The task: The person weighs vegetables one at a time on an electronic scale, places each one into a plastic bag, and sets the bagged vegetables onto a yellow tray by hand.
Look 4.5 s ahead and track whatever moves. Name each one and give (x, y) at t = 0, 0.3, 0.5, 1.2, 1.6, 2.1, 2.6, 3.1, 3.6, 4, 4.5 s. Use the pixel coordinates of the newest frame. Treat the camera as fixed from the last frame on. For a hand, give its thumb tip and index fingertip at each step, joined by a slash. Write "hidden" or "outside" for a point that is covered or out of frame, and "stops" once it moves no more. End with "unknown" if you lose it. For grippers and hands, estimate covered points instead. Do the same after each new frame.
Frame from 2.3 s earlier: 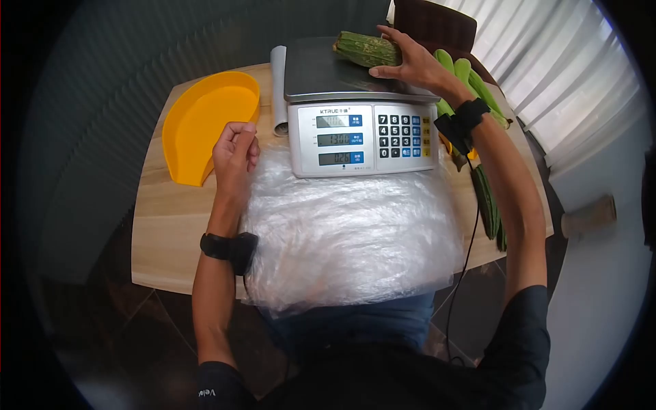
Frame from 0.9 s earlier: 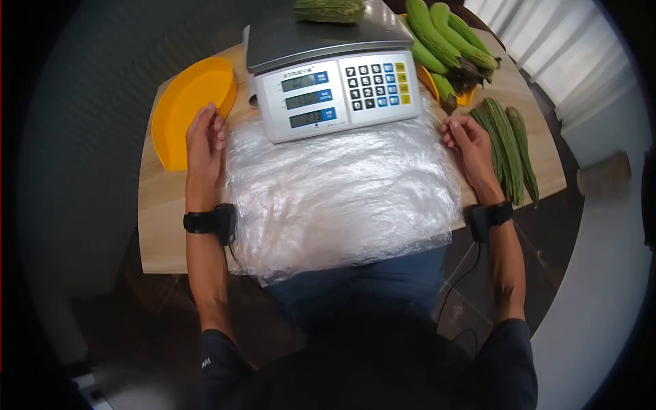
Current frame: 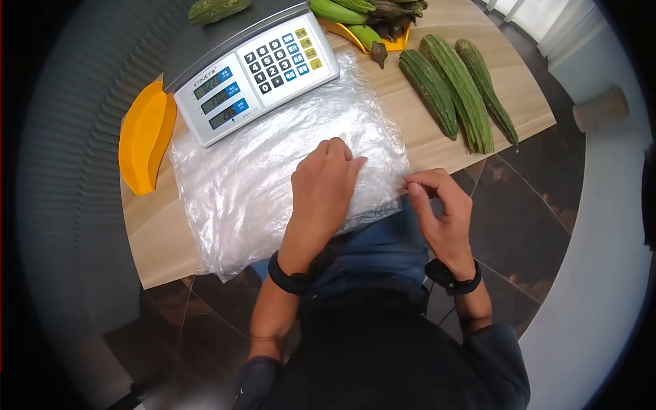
short green luffa gourd: (219, 8) (219, 8) (219, 8) (219, 8) (218, 7) (216, 6) (365, 141) (230, 172) (192, 129) (171, 175) (125, 227)
clear plastic bag: (287, 169) (287, 167) (294, 160) (309, 171) (308, 167) (293, 169) (263, 180) (240, 206) (242, 196) (265, 206) (244, 210)
left hand: (365, 158)/(345, 157) (358, 153)/(346, 153) (334, 150)/(329, 149) (277, 154)/(287, 149) (290, 150)/(279, 141) (241, 170)/(241, 170) (251, 161)/(246, 154) (340, 274)/(321, 227) (293, 385)/(237, 348) (104, 220)/(140, 183) (101, 260)/(116, 222)
right hand: (411, 186)/(410, 178) (422, 172)/(420, 166) (422, 168)/(421, 162) (361, 129)/(358, 112) (324, 180)/(314, 166) (213, 7)/outside (366, 171)/(364, 108) (226, 185)/(245, 159) (164, 164)/(189, 141) (148, 223)/(160, 174) (322, 137)/(314, 130)

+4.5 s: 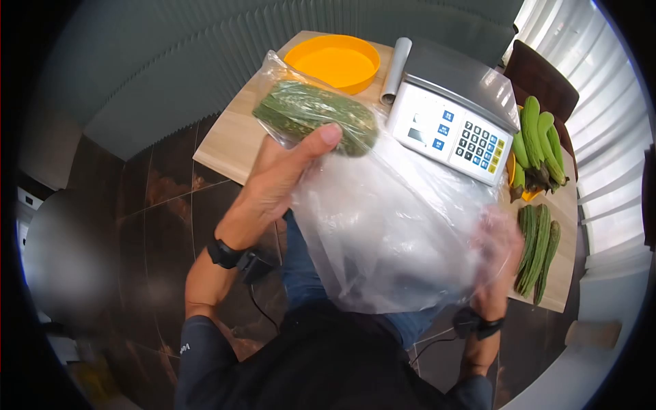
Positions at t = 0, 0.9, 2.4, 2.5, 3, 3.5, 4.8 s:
short green luffa gourd: (316, 118) (343, 168) (293, 164) (282, 154) (323, 176) (357, 47) (363, 65)
slender tapered luffa gourd: (548, 259) (548, 259) (548, 259) (548, 259) (548, 259) (548, 259) (568, 132)
clear plastic bag: (379, 205) (352, 229) (310, 177) (302, 172) (329, 186) (353, 57) (356, 69)
left hand: (338, 124)/(335, 110) (346, 147)/(374, 136) (245, 164)/(318, 131) (283, 181)/(288, 117) (329, 256)/(332, 132) (368, 58)/(355, 39) (338, 117)/(336, 114)
right hand: (494, 221)/(486, 211) (375, 204)/(346, 177) (327, 191)/(330, 169) (319, 205)/(321, 184) (326, 221)/(327, 218) (448, 296)/(446, 296) (569, 168)/(577, 156)

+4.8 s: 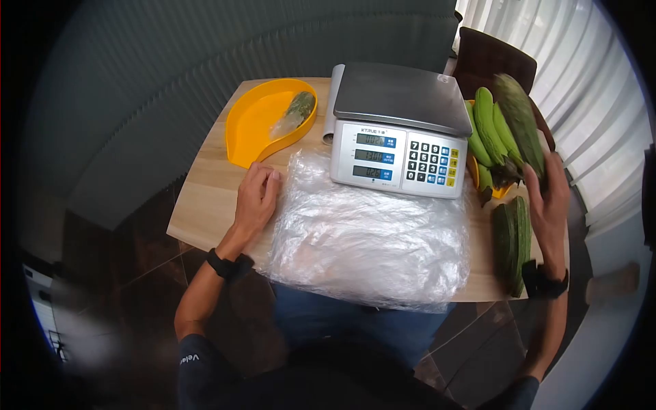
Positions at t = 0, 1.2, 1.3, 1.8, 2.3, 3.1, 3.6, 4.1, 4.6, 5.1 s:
slender tapered luffa gourd: (522, 125) (418, 96) (418, 96) (418, 96) (418, 96) (418, 96) (418, 96) (483, 149) (400, 251) (386, 243)
clear plastic bag: (369, 236) (369, 236) (369, 236) (371, 235) (378, 242) (380, 246) (375, 244) (369, 246) (373, 254) (389, 291)
left hand: (277, 177)/(276, 174) (402, 260)/(389, 249) (449, 266)/(437, 256) (420, 239)/(412, 230) (428, 246)/(421, 235) (406, 272)/(403, 241) (408, 248)/(406, 239) (400, 224)/(395, 222) (465, 304)/(469, 296) (445, 305)/(450, 297)
right hand: (530, 166)/(537, 148) (484, 310)/(478, 307) (474, 315)/(469, 312) (469, 317)/(466, 316) (473, 297)/(475, 290) (411, 300)/(410, 283) (463, 157)/(473, 135) (519, 177)/(504, 183) (440, 296)/(431, 282) (411, 289)/(408, 269)

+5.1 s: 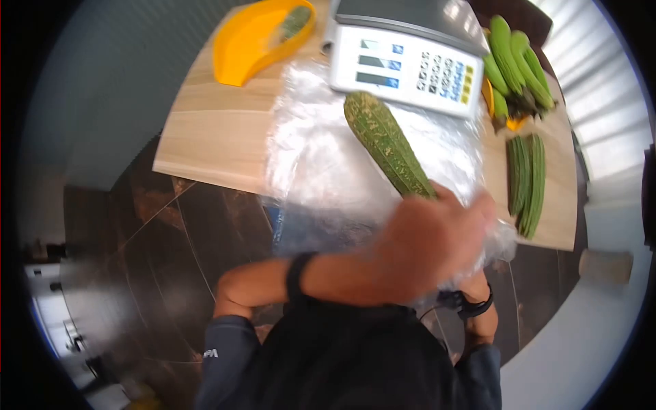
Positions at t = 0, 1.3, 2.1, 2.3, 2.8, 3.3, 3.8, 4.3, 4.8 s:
slender tapered luffa gourd: (395, 154) (542, 165) (466, 219) (466, 218) (424, 132) (369, 95) (290, 126) (244, 103) (242, 123)
clear plastic bag: (395, 215) (478, 225) (399, 164) (403, 159) (378, 134) (353, 159) (368, 187) (293, 138) (269, 177)
left hand: (470, 229)/(476, 218) (390, 167)/(386, 156) (426, 188)/(405, 146) (419, 213)/(435, 199) (360, 209)/(388, 187) (409, 306)/(439, 287) (358, 130)/(380, 132) (307, 89)/(341, 87) (215, 89)/(305, 103)
right hand: (426, 208)/(421, 185) (568, 235)/(551, 217) (493, 252)/(483, 225) (492, 241)/(475, 216) (454, 180)/(426, 169) (406, 126)/(376, 113) (365, 193)/(351, 147) (324, 224)/(379, 88) (356, 218)/(329, 209)

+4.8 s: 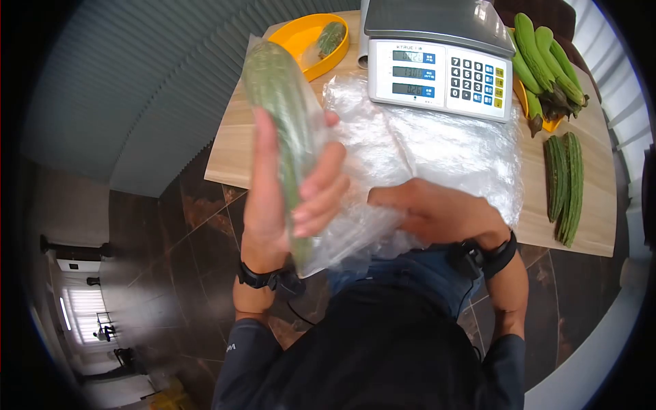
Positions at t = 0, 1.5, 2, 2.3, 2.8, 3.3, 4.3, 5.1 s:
slender tapered luffa gourd: (287, 138) (317, 32) (324, 35) (316, 35) (311, 45) stops
thick long luffa gourd: (572, 189) (572, 189) (572, 189) (572, 189) (572, 189) (574, 171) (594, 77) outside
clear plastic bag: (313, 184) (317, 41) (325, 39) (317, 39) (307, 53) stops
left hand: (261, 111)/(339, 120) (336, 26)/(310, 29) (346, 43)/(312, 33) (340, 41)/(310, 30) (374, 183)/(361, 161) (361, 88)/(363, 77) (351, 166)/(346, 122) (259, 127)/(276, 116)
right hand: (395, 222)/(369, 214) (464, 199)/(461, 180) (511, 210)/(523, 181) (580, 184)/(589, 172) (548, 181)/(561, 162) (569, 193)/(582, 179) (602, 126)/(614, 94) (452, 15)/outside

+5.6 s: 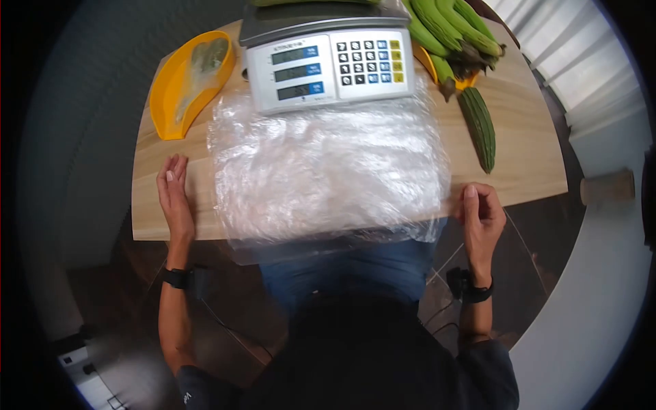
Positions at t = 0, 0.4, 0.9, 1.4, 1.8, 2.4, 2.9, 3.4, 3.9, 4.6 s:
thick long luffa gourd: (313, 2) (313, 2) (313, 2) (313, 2) (313, 2) (313, 2) outside (443, 215) (278, 149) (168, 152)
clear plastic bag: (328, 174) (328, 174) (336, 163) (336, 166) (337, 179) (330, 170) (317, 166) (329, 171) (308, 185) (296, 180)
left hand: (167, 171)/(173, 156) (406, 207)/(385, 199) (403, 175)/(389, 176) (389, 182)/(385, 183) (382, 160)/(383, 162) (292, 149)/(296, 155) (270, 166)/(269, 163) (360, 174)/(361, 163) (426, 341)/(456, 305) (194, 171)/(204, 155)
right hand: (469, 188)/(464, 191) (437, 215)/(449, 202) (464, 216)/(469, 207) (455, 192)/(467, 175) (396, 181)/(400, 174) (472, 141)/(474, 132) outside (488, 261)/(483, 223) (311, 211)/(310, 167) (446, 197)/(465, 145)

